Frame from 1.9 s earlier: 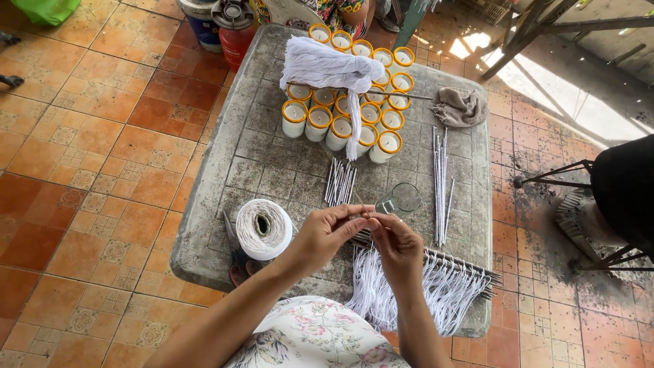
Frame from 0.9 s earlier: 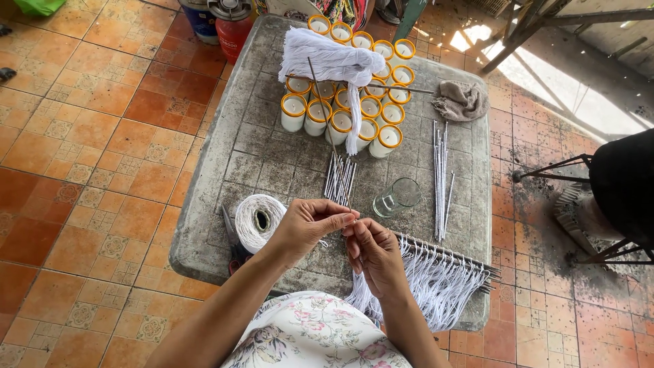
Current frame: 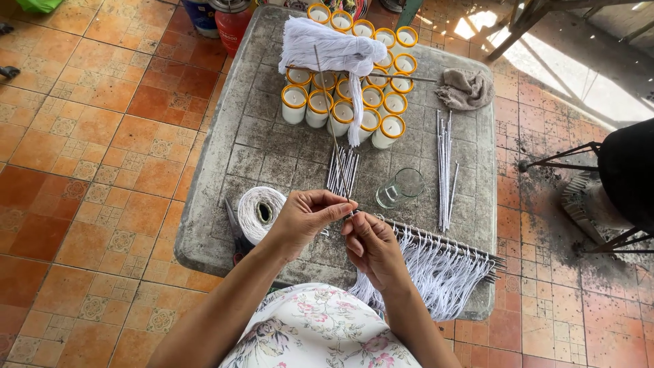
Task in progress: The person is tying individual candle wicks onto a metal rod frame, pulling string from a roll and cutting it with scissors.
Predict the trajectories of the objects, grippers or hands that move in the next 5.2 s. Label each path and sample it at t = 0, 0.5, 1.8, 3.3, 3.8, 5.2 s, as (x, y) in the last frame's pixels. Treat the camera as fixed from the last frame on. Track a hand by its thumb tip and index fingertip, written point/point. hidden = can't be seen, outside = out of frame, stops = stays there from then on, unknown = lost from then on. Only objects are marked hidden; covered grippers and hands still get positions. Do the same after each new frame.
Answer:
thin wick stick: (336, 153) (340, 167) (335, 184) (326, 256) (335, 262) (334, 259)
strand of white string: (325, 232) (319, 238) hidden (303, 247) (309, 252) (310, 251)
left hand: (353, 204)/(353, 200) (352, 201)/(355, 197) (360, 210)/(352, 213) (328, 269)/(332, 264) (339, 277)/(342, 271) (336, 275)/(339, 271)
right hand: (358, 215)/(343, 230) (361, 214)/(344, 230) (352, 221)/(341, 237) (330, 273)/(331, 274) (341, 276)/(340, 281) (345, 277)/(338, 285)

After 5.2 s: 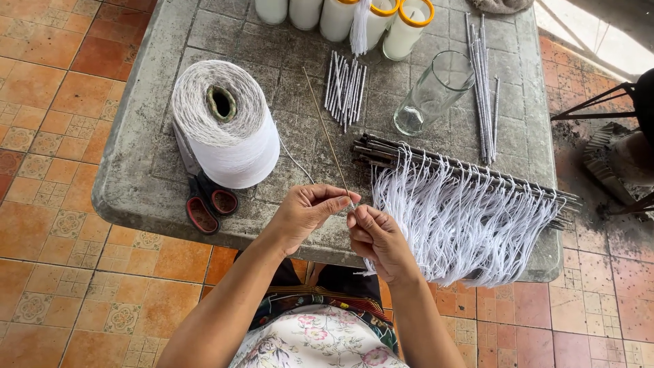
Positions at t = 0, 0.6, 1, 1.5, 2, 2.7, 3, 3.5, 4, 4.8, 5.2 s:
left hand: (347, 201)/(351, 196) (351, 198)/(354, 193) (352, 199)/(355, 196) (347, 198)/(351, 194) (336, 191)/(342, 188) (342, 188)/(346, 183) (347, 184)/(351, 180) stops
right hand: (360, 209)/(350, 224) (351, 214)/(353, 215) (356, 210)/(354, 214) (366, 207)/(356, 206) (370, 349)/(383, 300) (354, 193)/(350, 199) (354, 191)/(353, 198) (356, 188)/(350, 200) (358, 189)/(348, 205) (358, 191)/(346, 207) (355, 190)/(349, 201)

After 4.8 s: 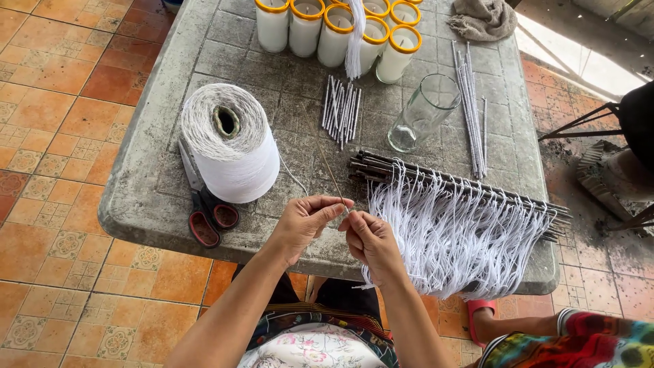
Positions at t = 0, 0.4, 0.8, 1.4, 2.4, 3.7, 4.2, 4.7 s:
thin wick stick: (341, 198) (343, 200) (343, 200) (343, 198) (341, 201) (342, 200) (339, 205) (335, 210)
strand of white string: (295, 180) (295, 182) (293, 180) (284, 189) (282, 191) (290, 185) (283, 194) (284, 193)
left hand: (343, 206)/(347, 204) (344, 206)/(347, 203) (343, 208)/(347, 203) (344, 208)/(348, 204) (342, 206)/(346, 202) (343, 206)/(347, 201) (346, 208)/(340, 207) (344, 208)/(337, 213)
right hand: (354, 212)/(343, 227) (351, 211)/(346, 222) (347, 214)/(348, 220) (357, 210)/(346, 224) (347, 217)/(344, 222) (349, 213)/(344, 222) (350, 215)/(341, 234) (346, 219)/(342, 240)

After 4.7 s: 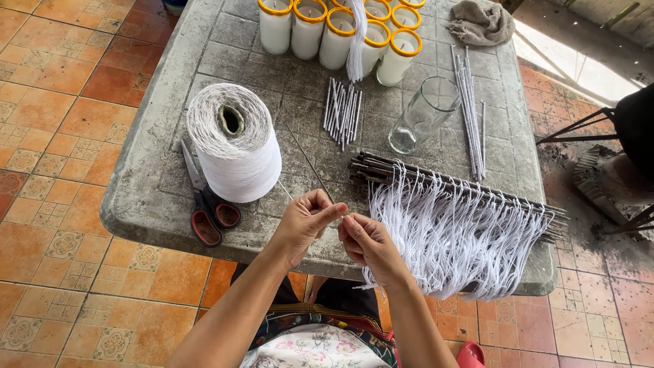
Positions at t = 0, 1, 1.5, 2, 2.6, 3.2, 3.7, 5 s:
thin wick stick: (336, 209) (349, 213) (346, 215) (347, 218) (345, 216) (356, 216) (348, 220) (344, 226)
left hand: (345, 206)/(338, 211) (347, 213)/(354, 206) (347, 216)/(350, 201) (348, 215)/(352, 208) (341, 214)/(349, 205) (351, 218)/(353, 212) (350, 219)/(351, 215) (344, 215)/(341, 211)
right hand: (347, 218)/(343, 239) (355, 226)/(349, 238) (360, 227)/(355, 249) (358, 228)/(354, 252) (356, 228)/(352, 238) (353, 223)/(357, 226) (357, 222)/(345, 240) (349, 230)/(343, 243)

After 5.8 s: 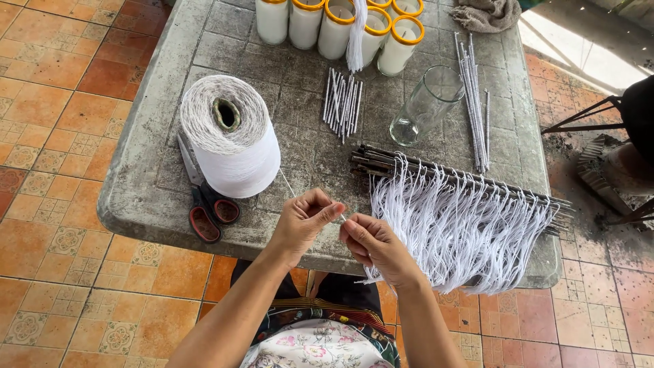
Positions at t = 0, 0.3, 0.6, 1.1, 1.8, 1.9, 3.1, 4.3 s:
thin wick stick: (342, 217) (344, 209) (344, 211) (347, 211) (347, 216) (348, 213) (362, 232) (374, 233)
strand of white string: (289, 185) (288, 186) (289, 186) (291, 185) (293, 181) (292, 183) (284, 238) (249, 244)
left hand: (344, 204)/(339, 211) (343, 208)/(345, 200) (347, 210)/(341, 213) (343, 212)/(345, 205) (349, 213)/(336, 216) (345, 213)/(336, 216) (342, 216)/(339, 223) (359, 209)/(360, 225)
right hand: (350, 219)/(346, 237) (354, 216)/(351, 235) (347, 220)/(341, 227) (356, 215)/(347, 230) (348, 218)/(337, 228) (353, 216)/(343, 221) (367, 249)/(363, 250) (382, 235)/(377, 232)

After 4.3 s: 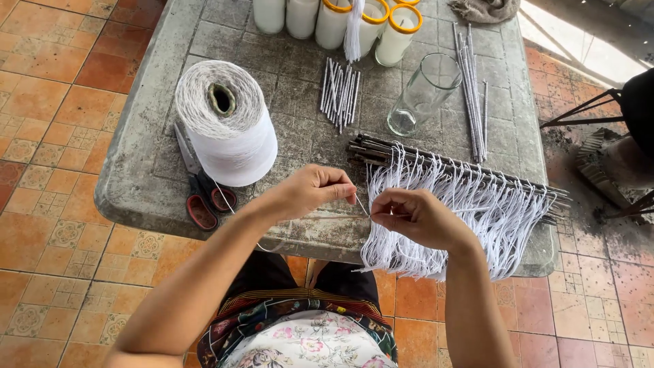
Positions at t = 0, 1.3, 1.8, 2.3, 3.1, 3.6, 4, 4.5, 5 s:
thin wick stick: (369, 217) (370, 196) (389, 206) (385, 204) (378, 219) (373, 220) (378, 215) (373, 227) (372, 203)
strand of white string: (245, 227) (256, 221) (240, 218) (228, 216) (207, 223) (230, 217) (249, 231) (261, 219) (311, 201)
left hand: (354, 192)/(356, 209) (365, 228)/(371, 242) (361, 226)/(365, 236) (358, 213)/(353, 226) (344, 205)/(345, 212) (338, 208)/(336, 216) (346, 244)/(352, 245) (345, 244)/(349, 241) (351, 240)/(352, 248)
right hand: (377, 219)/(372, 216) (366, 201)/(362, 198) (376, 213)/(375, 212) (380, 209)/(376, 208) (376, 223)/(374, 222) (366, 223)/(362, 226) (369, 220)/(362, 223) (369, 227)/(362, 234) (373, 214)/(364, 215)

